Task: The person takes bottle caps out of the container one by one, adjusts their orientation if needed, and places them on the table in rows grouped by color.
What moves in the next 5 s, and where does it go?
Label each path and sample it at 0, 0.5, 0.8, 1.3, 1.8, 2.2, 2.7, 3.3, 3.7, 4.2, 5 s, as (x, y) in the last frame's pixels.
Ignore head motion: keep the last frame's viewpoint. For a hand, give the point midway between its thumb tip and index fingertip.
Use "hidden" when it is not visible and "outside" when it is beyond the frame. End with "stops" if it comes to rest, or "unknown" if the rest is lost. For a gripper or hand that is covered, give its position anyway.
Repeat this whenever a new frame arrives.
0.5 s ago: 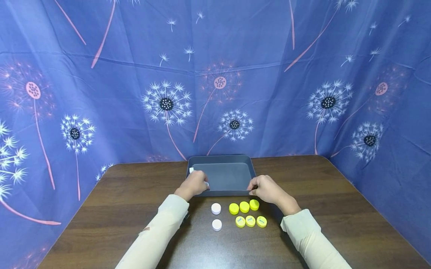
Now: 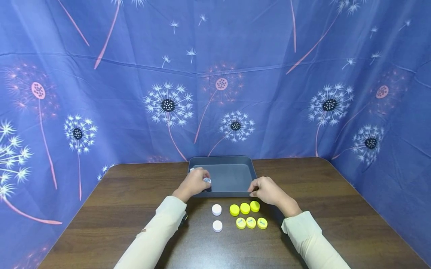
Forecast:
white bottle cap with green mark: (207, 181) (206, 182) (203, 184) (204, 192) (205, 205) (203, 211) stops
left hand: (213, 184) (210, 184) (207, 186) (207, 196) (209, 210) (205, 217) (205, 215) (205, 215) (205, 215) (198, 205) (199, 181)

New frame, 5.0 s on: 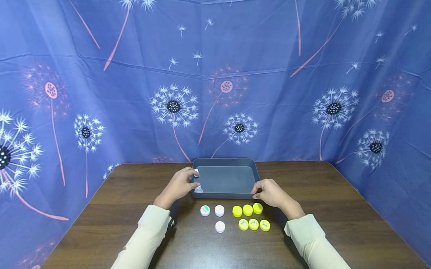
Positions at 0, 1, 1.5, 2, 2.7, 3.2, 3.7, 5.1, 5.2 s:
white bottle cap with faint print: hidden (197, 185) (198, 185) (200, 183) (199, 184) (196, 185) (200, 198) (205, 226) (206, 226)
left hand: (203, 182) (201, 185) (204, 188) (206, 185) (205, 187) (203, 187) (206, 202) (210, 233) (210, 233)

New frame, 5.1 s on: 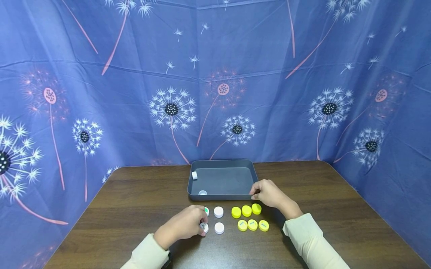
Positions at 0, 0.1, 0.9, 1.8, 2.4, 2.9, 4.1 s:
left hand: (208, 233) (209, 234) (209, 233) (210, 196) (212, 186) (210, 190) (208, 191)

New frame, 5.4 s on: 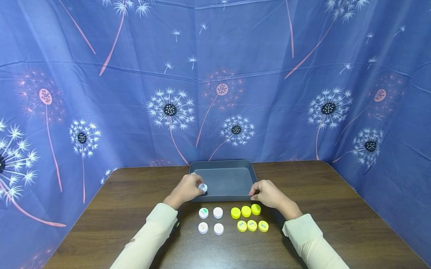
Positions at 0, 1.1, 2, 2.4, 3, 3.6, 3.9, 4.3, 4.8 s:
plain white bottle cap: (203, 188) (195, 195) (190, 214) stops
left hand: (207, 190) (197, 200) (192, 218) (192, 218) (193, 218) (192, 210) (195, 189) (198, 172) (198, 173)

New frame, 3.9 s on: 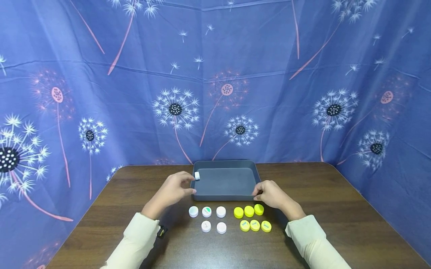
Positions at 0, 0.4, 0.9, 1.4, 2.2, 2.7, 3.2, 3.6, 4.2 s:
plain white bottle cap: (197, 176) (197, 176) (198, 176) (197, 176) (198, 177) (197, 173) (192, 172) (191, 175) (184, 199)
left hand: (199, 187) (202, 171) (201, 172) (202, 176) (203, 177) (202, 173) (198, 172) (196, 177) (189, 204)

